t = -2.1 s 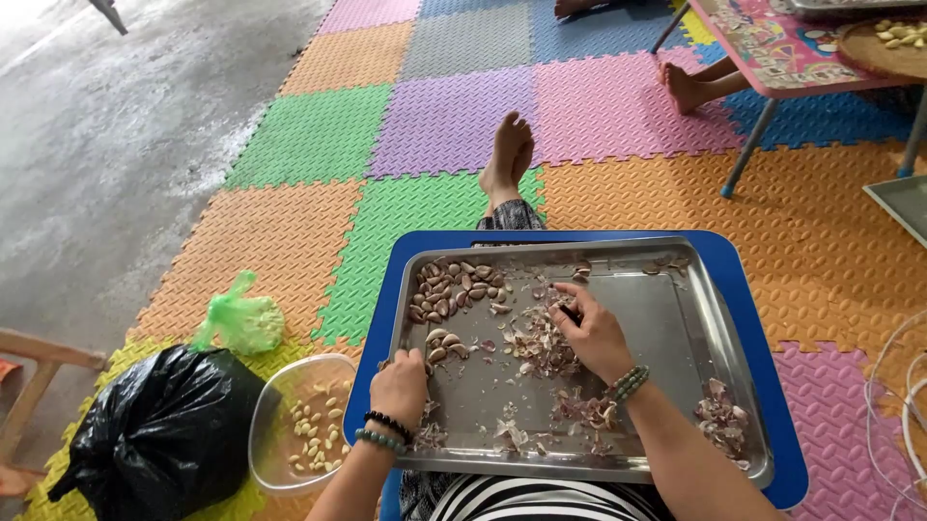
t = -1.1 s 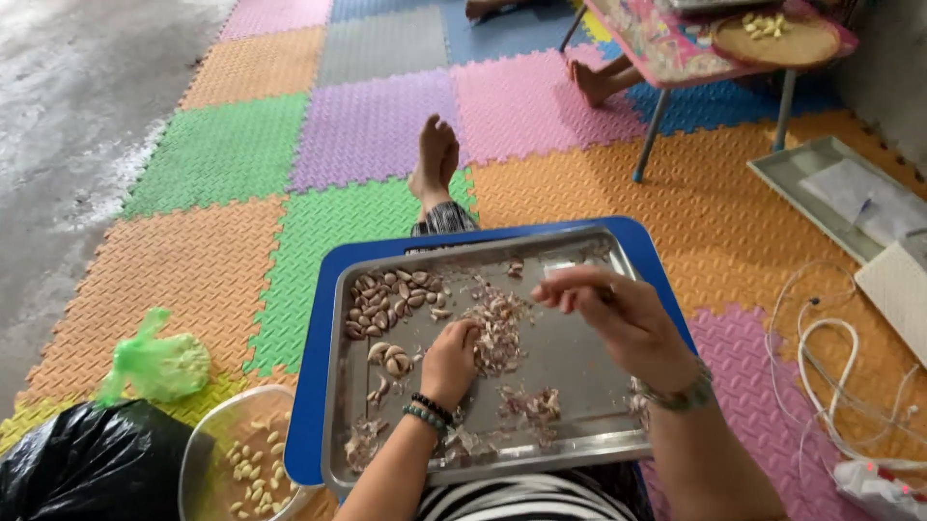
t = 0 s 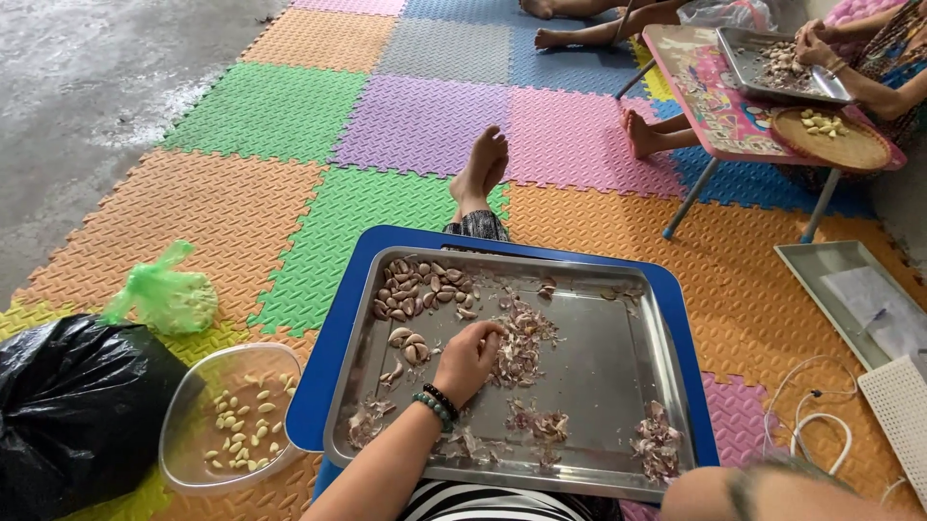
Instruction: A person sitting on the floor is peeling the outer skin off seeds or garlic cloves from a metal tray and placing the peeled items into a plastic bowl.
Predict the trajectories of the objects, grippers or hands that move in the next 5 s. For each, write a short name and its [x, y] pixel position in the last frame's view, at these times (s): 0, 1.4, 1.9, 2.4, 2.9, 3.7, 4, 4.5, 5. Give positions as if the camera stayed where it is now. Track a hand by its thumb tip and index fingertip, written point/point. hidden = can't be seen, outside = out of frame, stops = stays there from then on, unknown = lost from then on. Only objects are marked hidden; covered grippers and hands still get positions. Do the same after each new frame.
left hand: [496, 334]/[502, 333] [493, 329]/[491, 316] [485, 329]/[484, 319] [489, 326]/[490, 319] [492, 329]/[491, 323] stops

